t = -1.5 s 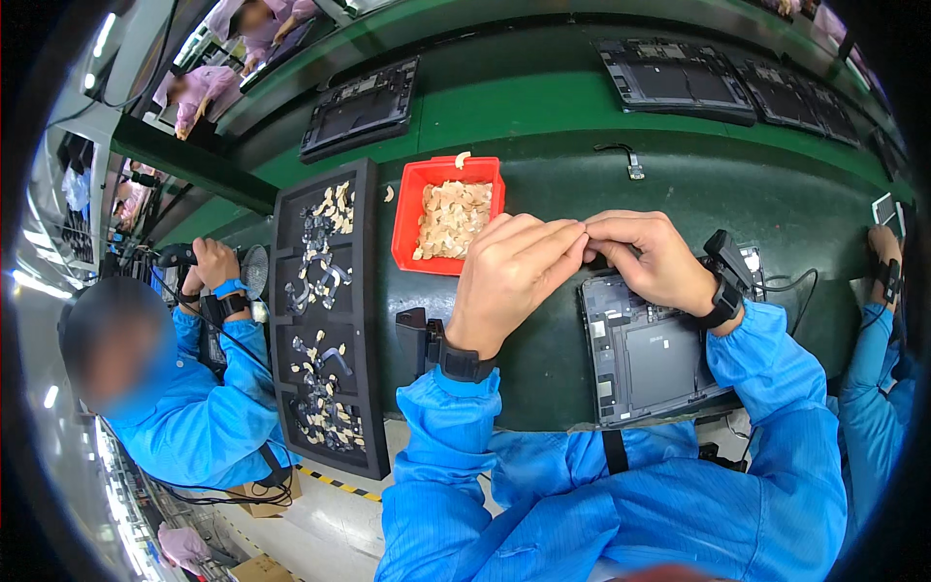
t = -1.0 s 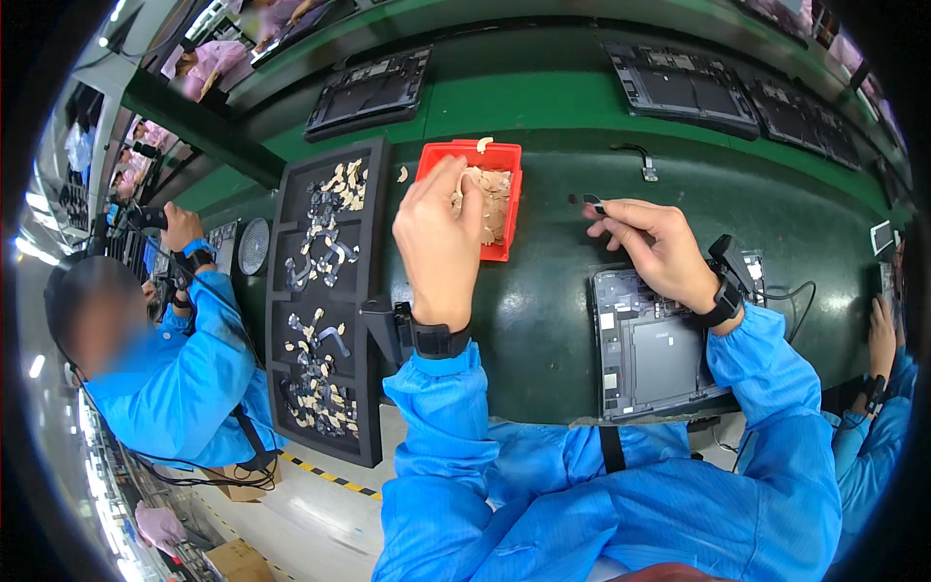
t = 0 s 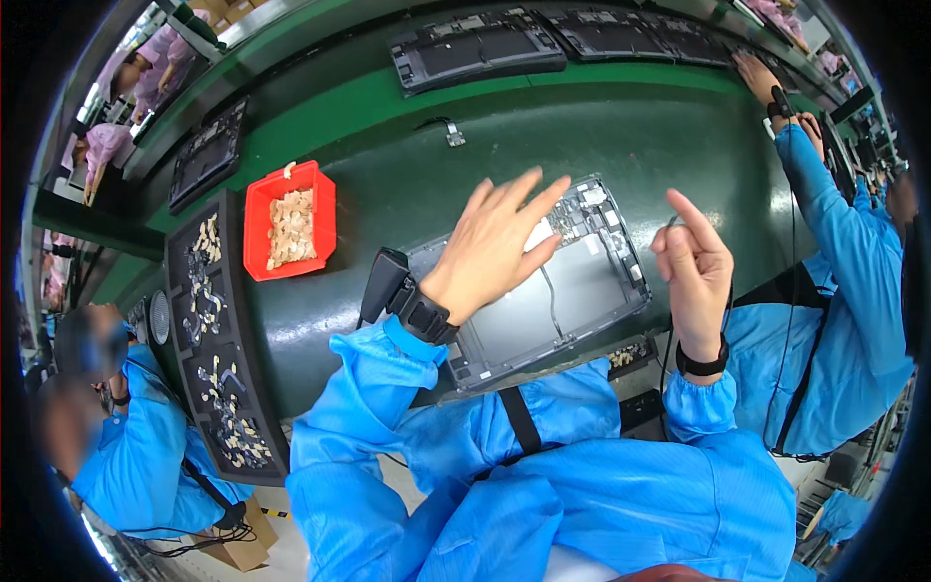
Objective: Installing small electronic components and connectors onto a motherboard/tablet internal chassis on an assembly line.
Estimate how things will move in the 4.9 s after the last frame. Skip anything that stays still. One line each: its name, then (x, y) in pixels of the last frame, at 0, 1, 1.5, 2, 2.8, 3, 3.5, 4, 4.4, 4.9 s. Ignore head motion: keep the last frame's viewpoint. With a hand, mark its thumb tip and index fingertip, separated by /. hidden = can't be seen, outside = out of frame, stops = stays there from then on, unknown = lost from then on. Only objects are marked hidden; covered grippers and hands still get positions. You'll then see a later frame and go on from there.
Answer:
open tablet chassis: (531, 288) (537, 340) (537, 339) (536, 339) (537, 340) (538, 340) (542, 340) stops
black flex cable with small board: (673, 223) (599, 272) (594, 275) (590, 275) (585, 274) (584, 273) (586, 282) (613, 282) hidden hidden
left hand: (549, 236)/(558, 184) (538, 291)/(556, 271) (536, 292)/(550, 275) (536, 291)/(552, 274) (536, 291)/(551, 277) (538, 291)/(554, 277) (544, 288)/(557, 273) (607, 296)/(611, 276) (600, 295)/(605, 284) (603, 298)/(607, 286)
right hand: (675, 232)/(665, 204) (590, 267)/(590, 273) (587, 270)/(587, 275) (586, 271)/(586, 276) (583, 273)/(585, 276) (583, 272)/(586, 276) (585, 271)/(586, 275) (623, 256)/(614, 249) (635, 241)/(624, 239) (635, 243)/(625, 243)

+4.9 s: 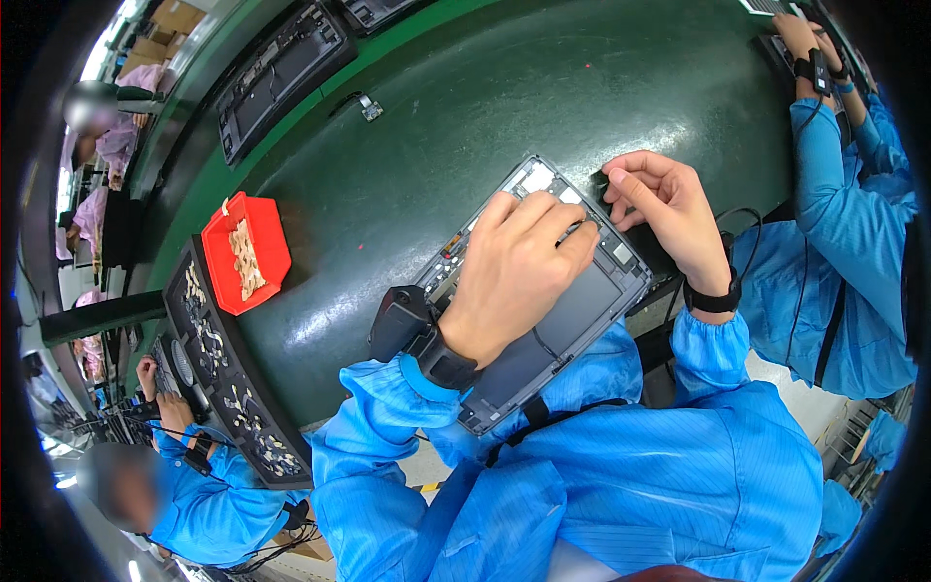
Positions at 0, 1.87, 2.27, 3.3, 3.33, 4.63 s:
open tablet chassis: (381, 9) outside outside (417, 291) stops
black flex cable with small board: hidden hidden hidden (239, 402) (236, 402) (309, 191)
left hand: (583, 250)/(584, 236) (577, 271)/(580, 265) (579, 256)/(587, 249) (234, 400)/(229, 397) (224, 399)/(221, 395) (305, 209)/(288, 204)
right hand: (613, 174)/(603, 175) outside unknown

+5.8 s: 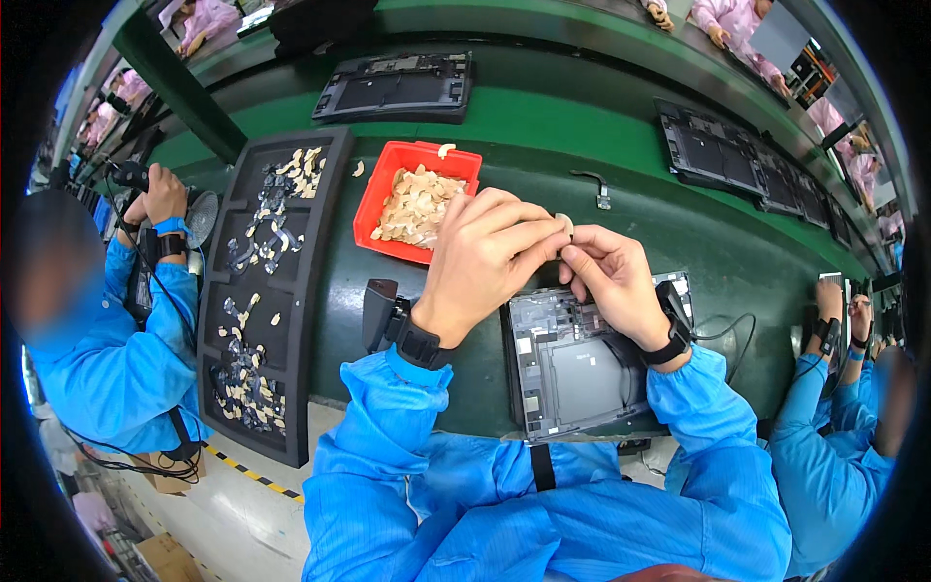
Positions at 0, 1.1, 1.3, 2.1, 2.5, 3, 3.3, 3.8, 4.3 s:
open tablet chassis: (596, 358) (596, 358) (596, 358) (602, 360) (614, 387) stops
black flex cable with small board: (567, 244) (540, 237) (551, 225) (661, 335) (696, 379) (663, 340) (660, 339) stops
left hand: (549, 243)/(554, 225) (493, 212)/(496, 203) (455, 167)/(455, 168) (585, 310)/(591, 270) (601, 362)/(618, 349) (620, 352)/(642, 339) stops
right hand: (565, 255)/(548, 235) (565, 260)/(550, 241) (576, 249)/(558, 224) (694, 250)/(671, 226) (700, 370)/(697, 368) (669, 334)/(665, 339) (665, 335)/(661, 340) stops

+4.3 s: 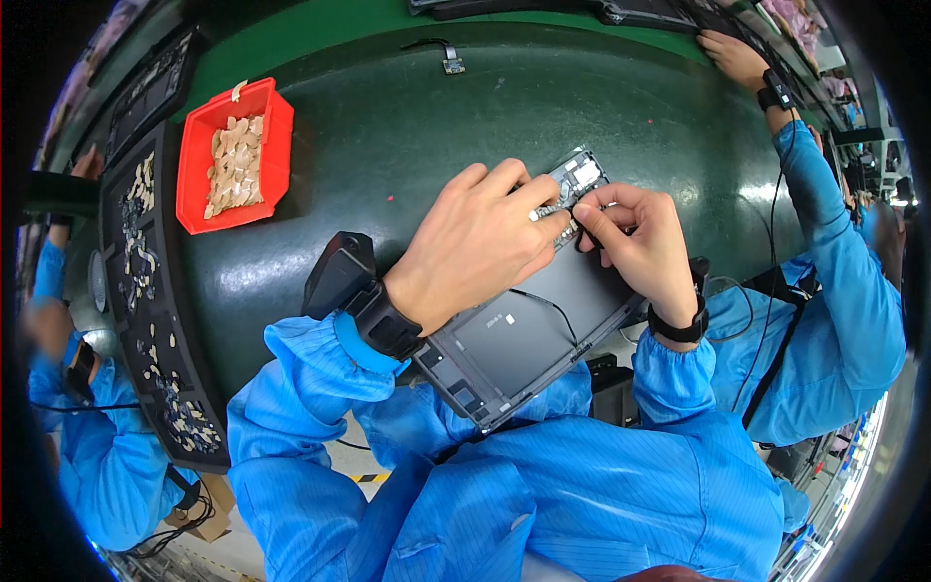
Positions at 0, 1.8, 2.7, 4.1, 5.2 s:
open tablet chassis: (524, 292) (547, 285) (546, 283) (518, 247) (709, 38)
left hand: (535, 241)/(555, 220) (604, 245)/(610, 227) (604, 241)/(604, 228) (614, 286)/(614, 238) (622, 323)/(617, 322)
right hand: (580, 211)/(580, 217) (636, 174)/(626, 172) (638, 175)/(627, 171) (629, 211)/(623, 212) (757, 44)/(757, 47)

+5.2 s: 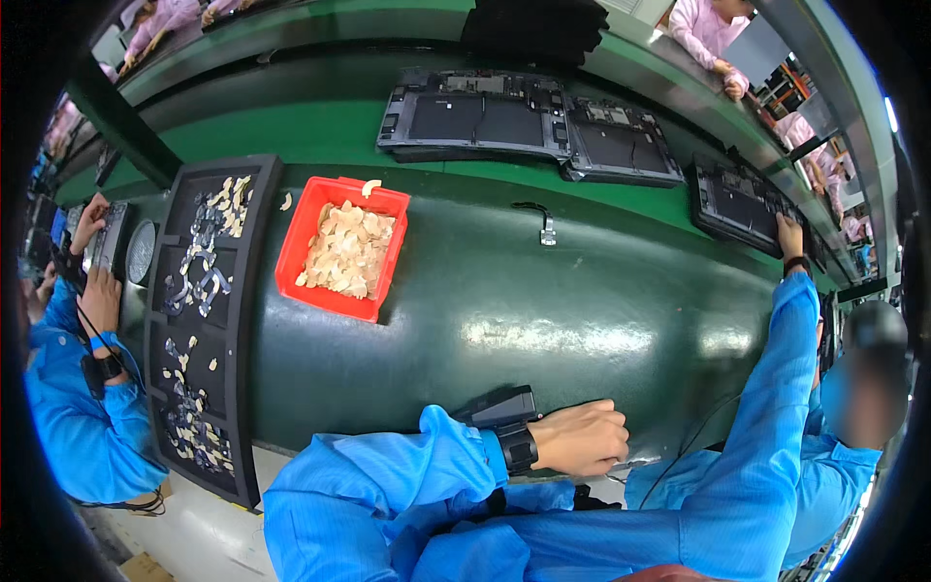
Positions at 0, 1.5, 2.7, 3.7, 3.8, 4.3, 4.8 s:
open tablet chassis: (623, 143) (591, 305) (506, 396) stops
black flex cable with small board: hidden hidden (296, 335) (614, 175) (614, 180) (632, 224) (546, 223)
left hand: (613, 463)/(608, 462) (499, 509)/(492, 496) (329, 290)/(321, 260) (581, 172)/(590, 132) (578, 176)/(589, 138) (580, 228)/(561, 215) (311, 175)/(312, 161)
right hand: (782, 215)/(782, 217) (695, 295)/(687, 269) (598, 325)/(577, 297) (628, 185)/(606, 148) (627, 192)/(605, 157) (650, 194)/(618, 171) (563, 236)/(530, 209)

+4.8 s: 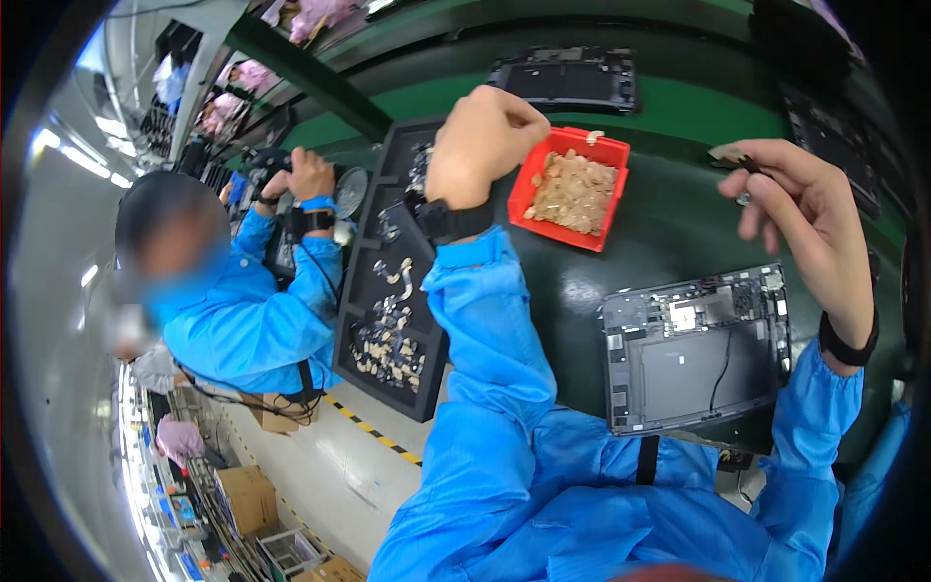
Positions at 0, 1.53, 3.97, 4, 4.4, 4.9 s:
black flex cable with small board: (739, 166) hidden (763, 309) (762, 310) (757, 306) (753, 307)
left hand: (535, 125)/(532, 115) (649, 133)/(646, 118) (728, 301)/(739, 296) stops
right hand: (753, 177)/(726, 154) (810, 148)/(792, 103) (767, 305)/(766, 302) stops

